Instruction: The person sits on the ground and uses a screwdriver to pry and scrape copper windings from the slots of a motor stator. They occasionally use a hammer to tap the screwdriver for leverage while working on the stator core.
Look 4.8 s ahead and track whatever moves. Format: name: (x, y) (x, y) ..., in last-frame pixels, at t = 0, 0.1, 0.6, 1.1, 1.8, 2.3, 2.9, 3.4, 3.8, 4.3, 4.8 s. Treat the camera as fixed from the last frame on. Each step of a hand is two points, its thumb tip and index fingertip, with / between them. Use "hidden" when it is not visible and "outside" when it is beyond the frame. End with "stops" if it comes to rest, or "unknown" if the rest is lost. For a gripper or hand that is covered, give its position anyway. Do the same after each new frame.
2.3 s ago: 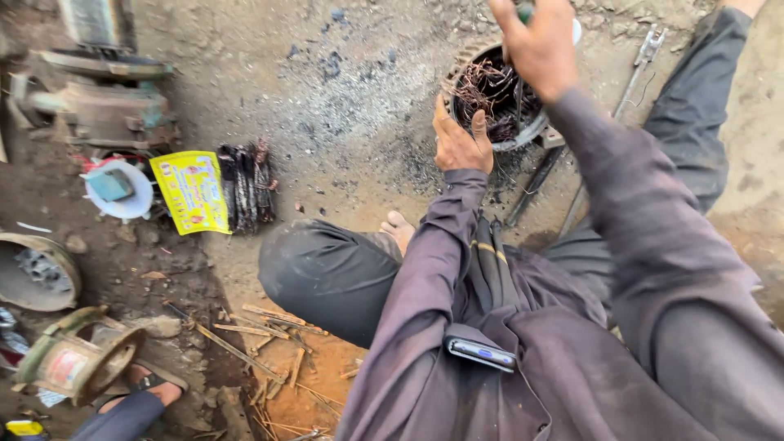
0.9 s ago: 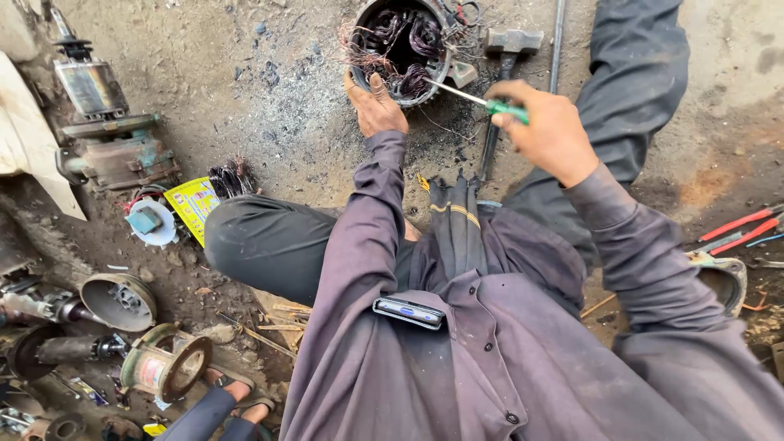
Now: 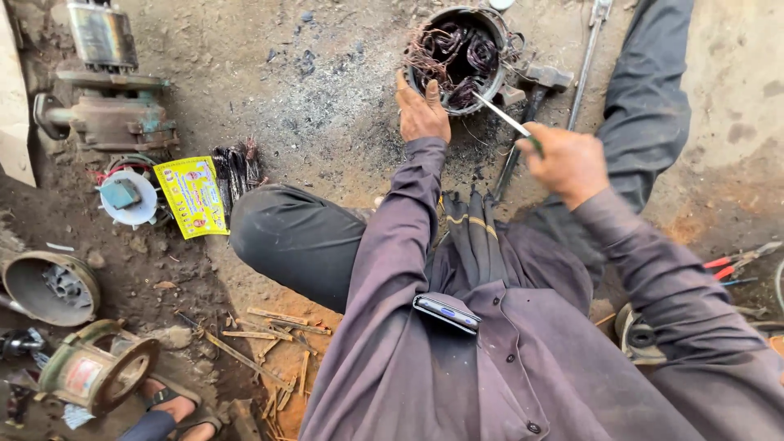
green-handled screwdriver: (514, 125) (526, 112) (547, 83) (540, 134) (505, 126) (499, 136) (515, 126) (510, 123) (520, 124) (504, 123) (496, 125)
left hand: (430, 75)/(387, 65) (431, 74)/(388, 62) (432, 77)/(391, 66) (431, 85)/(393, 73) (429, 81)/(391, 68) (431, 77)/(389, 64) (429, 70)/(389, 58) (423, 75)/(392, 61) (423, 77)/(392, 62) (430, 86)/(391, 65) (539, 157)/(540, 149)
right hand: (521, 143)/(527, 126) (535, 129)/(538, 111) (553, 95)/(574, 81) (552, 159)/(554, 138) (519, 146)/(509, 129) (512, 164)/(508, 140) (523, 144)/(522, 124) (518, 141)/(517, 123) (523, 133)/(528, 116) (508, 129)/(519, 129) (577, 127)/(566, 112)

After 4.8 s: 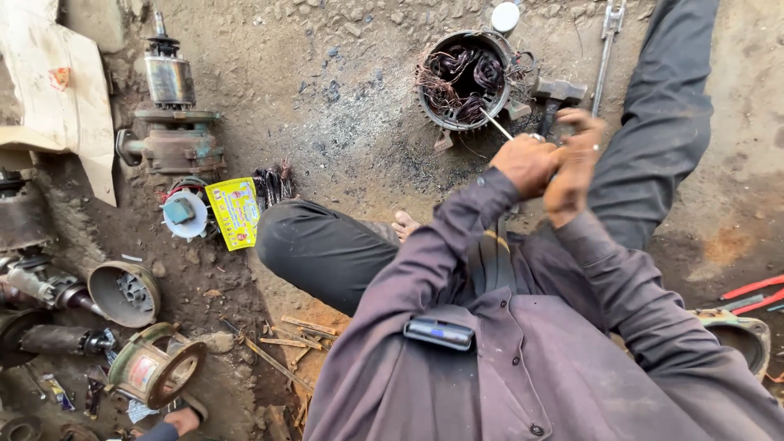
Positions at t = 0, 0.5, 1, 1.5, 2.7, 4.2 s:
green-handled screwdriver: (511, 138) (514, 150) (523, 133) (519, 132) (518, 132) (527, 137)
short sledge hammer: (548, 120) (549, 123) (670, 178) (582, 187) (590, 169) (536, 115)
left hand: (557, 168)/(557, 159) (553, 178)/(552, 167) (562, 136)/(539, 142) (563, 140)/(548, 142) (555, 141)/(544, 139) (423, 111)/(419, 109)
right hand: (587, 136)/(576, 122) (528, 127)/(526, 139) (639, 199)/(629, 203) (590, 214)/(602, 206) (598, 185)/(613, 177) (516, 152)/(541, 143)

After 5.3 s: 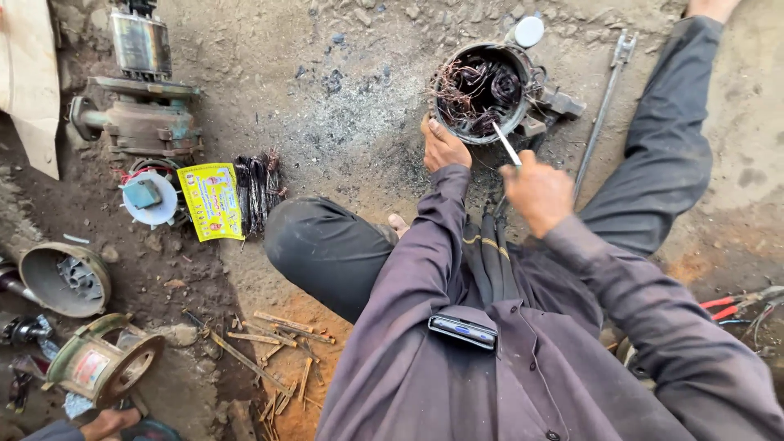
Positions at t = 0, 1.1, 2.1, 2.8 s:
green-handled screwdriver: (514, 158) (485, 114) (522, 160) (529, 152)
left hand: (427, 117)/(418, 107) (444, 106)/(412, 81) (440, 102)/(409, 80) (433, 116)/(406, 95)
right hand: (499, 165)/(524, 167) (469, 91)/(473, 114) (573, 176)/(561, 199) (567, 180)/(556, 201)

